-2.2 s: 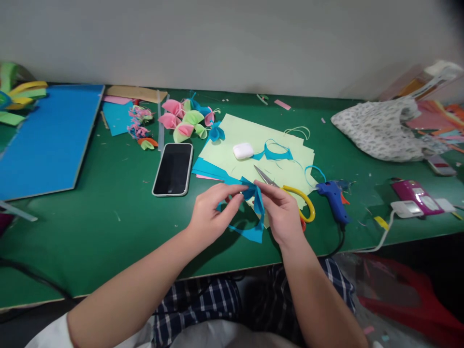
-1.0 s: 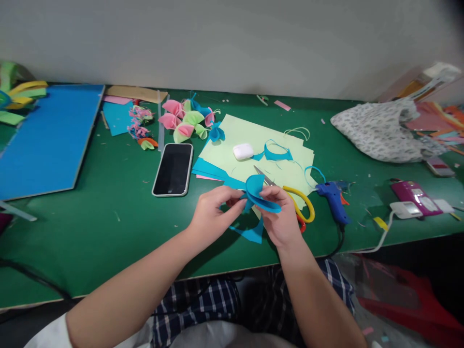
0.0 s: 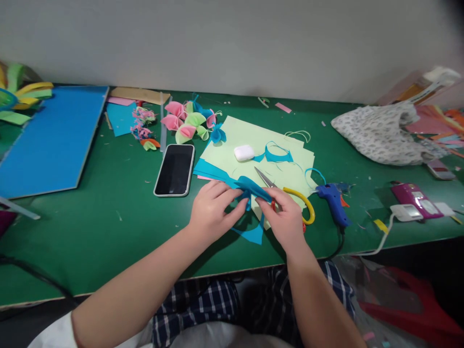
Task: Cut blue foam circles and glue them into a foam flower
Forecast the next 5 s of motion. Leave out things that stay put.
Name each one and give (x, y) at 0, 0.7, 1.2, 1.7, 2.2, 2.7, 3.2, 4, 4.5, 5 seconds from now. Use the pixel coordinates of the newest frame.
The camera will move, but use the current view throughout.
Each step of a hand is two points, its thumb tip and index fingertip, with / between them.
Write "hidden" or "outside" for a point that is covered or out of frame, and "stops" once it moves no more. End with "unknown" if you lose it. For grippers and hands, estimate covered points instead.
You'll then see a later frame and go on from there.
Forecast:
blue foam flower piece: (252, 189) (257, 195) (261, 192) (268, 214) (277, 232) (281, 234) (271, 205) (249, 195) stops
blue hot glue gun: (333, 200) (333, 200) (333, 200) (333, 200) (333, 200) (333, 200) (335, 198) hidden hidden (311, 242)
left hand: (243, 197)/(242, 197) (240, 190)/(241, 184) (240, 197)/(243, 189) (263, 223)/(260, 217) (257, 238)/(264, 239) (259, 238)/(268, 241) (251, 206)/(257, 209) (234, 202)/(240, 202) (237, 203)/(243, 204) (237, 204)/(243, 205)
right hand: (258, 199)/(254, 192) (262, 196)/(260, 190) (266, 197)/(262, 188) (274, 221)/(269, 206) (287, 240)/(284, 224) (308, 243)/(300, 230) (326, 204)/(346, 201) unknown

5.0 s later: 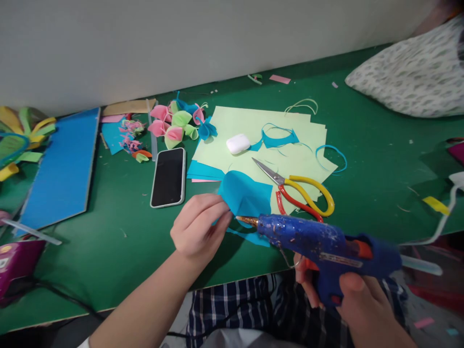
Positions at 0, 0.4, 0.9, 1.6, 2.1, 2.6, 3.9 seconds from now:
blue hot glue gun: (326, 249) (326, 248) (325, 245) (323, 237) (319, 234) (318, 234) hidden
right hand: (356, 301)/(308, 287) (350, 277)/(305, 272) (329, 264)/(297, 264) (321, 251)/(312, 276) (329, 256)/(301, 274) (324, 255)/(310, 284) unknown

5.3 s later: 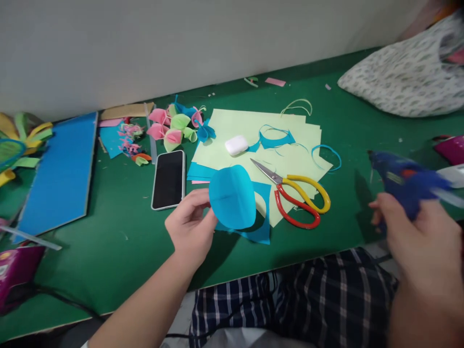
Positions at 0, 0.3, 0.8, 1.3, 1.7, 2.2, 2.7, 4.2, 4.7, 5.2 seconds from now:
blue foam flower piece: (233, 197) (238, 198) (243, 202) (242, 203) (237, 205) (234, 204) (234, 203) (242, 204) stops
left hand: (221, 204)/(217, 197) (222, 206)/(221, 203) (226, 215)/(228, 216) (233, 215)/(233, 217) (234, 216)/(235, 218) (232, 215)/(234, 215) (231, 212)/(232, 214) (244, 218)/(243, 229) (237, 214)/(239, 223) (240, 216)/(239, 224)

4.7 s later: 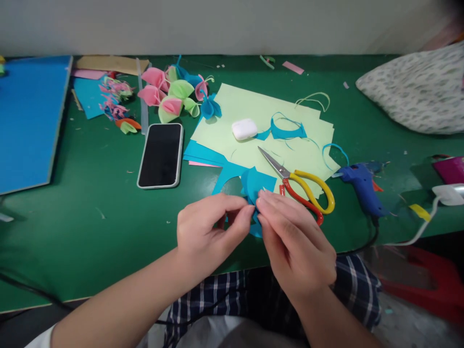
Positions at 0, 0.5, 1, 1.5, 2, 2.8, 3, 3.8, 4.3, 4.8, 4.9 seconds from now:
blue foam flower piece: (253, 191) (254, 191) (254, 191) (253, 189) (271, 200) (271, 192) (274, 201) (263, 204) stops
left hand: (248, 204)/(248, 215) (252, 207)/(248, 217) (253, 209)/(251, 217) (251, 209)/(250, 215) (247, 205)/(247, 216) (254, 202)/(248, 206) (258, 207)/(251, 209) (256, 204)/(253, 206) (258, 206)/(253, 209) stops
right hand: (265, 219)/(253, 205) (266, 219)/(254, 206) (266, 219)/(255, 206) (270, 224)/(257, 209) (281, 203)/(284, 197) (270, 206)/(279, 187) (277, 205)/(288, 178) (270, 203)/(270, 202) (271, 204)/(267, 203) stops

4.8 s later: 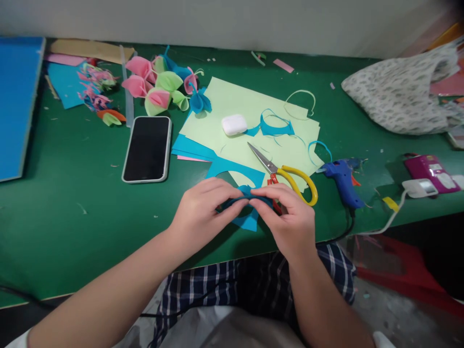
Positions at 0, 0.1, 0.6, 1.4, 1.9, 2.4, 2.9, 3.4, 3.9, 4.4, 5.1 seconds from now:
blue foam flower piece: (246, 195) (247, 195) (247, 195) (248, 190) (249, 188) (254, 191) (254, 193) (251, 197) (252, 200) (257, 197) (255, 209)
left hand: (244, 200)/(242, 202) (245, 200)/(242, 203) (243, 201)/(242, 203) (243, 194)/(237, 192) (241, 192)/(237, 184) (239, 196)/(241, 193) (238, 195)/(240, 194) (241, 201)/(244, 196) (238, 203)/(245, 202) (240, 207)/(237, 182) (243, 214)/(236, 185)
right hand: (253, 197)/(250, 196) (254, 198)/(251, 198) (254, 198)/(255, 201) (261, 193)/(263, 193) (256, 194)/(260, 194) (254, 198)/(257, 195) (257, 198)/(262, 192) (258, 202)/(258, 199) (261, 201)/(266, 186) (259, 208)/(273, 181) (260, 216)/(277, 191)

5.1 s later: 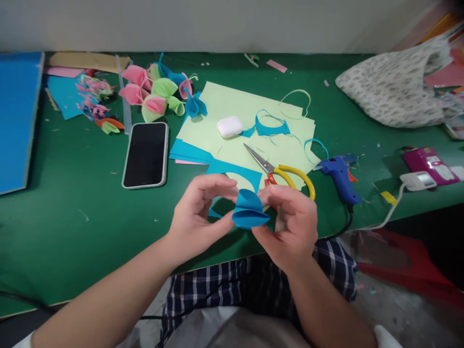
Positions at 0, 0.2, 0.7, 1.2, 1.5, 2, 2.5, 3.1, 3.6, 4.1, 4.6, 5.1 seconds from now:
blue foam flower piece: (249, 210) (250, 212) (247, 202) (240, 198) (241, 198) (254, 195) (250, 190) (247, 191) (246, 190) (239, 189) (243, 193) (237, 207)
left hand: (239, 214)/(230, 187) (237, 213)/(232, 190) (240, 211)/(230, 186) (239, 208)/(230, 169) (238, 209)/(231, 172) (238, 208)/(232, 170) (238, 202)/(233, 176) (237, 200)/(230, 174) (235, 198)/(228, 180) (232, 195)/(229, 192) (233, 197)/(230, 193) (232, 204)/(228, 197)
right hand: (256, 216)/(268, 191) (257, 216)/(271, 190) (257, 214)/(276, 186) (257, 211)/(279, 182) (255, 212)/(276, 180) (257, 207)/(277, 179) (260, 203)/(280, 180) (263, 202)/(286, 177) (266, 199)/(288, 174) (252, 202)/(261, 189) (255, 208)/(264, 199) (260, 224)/(256, 225)

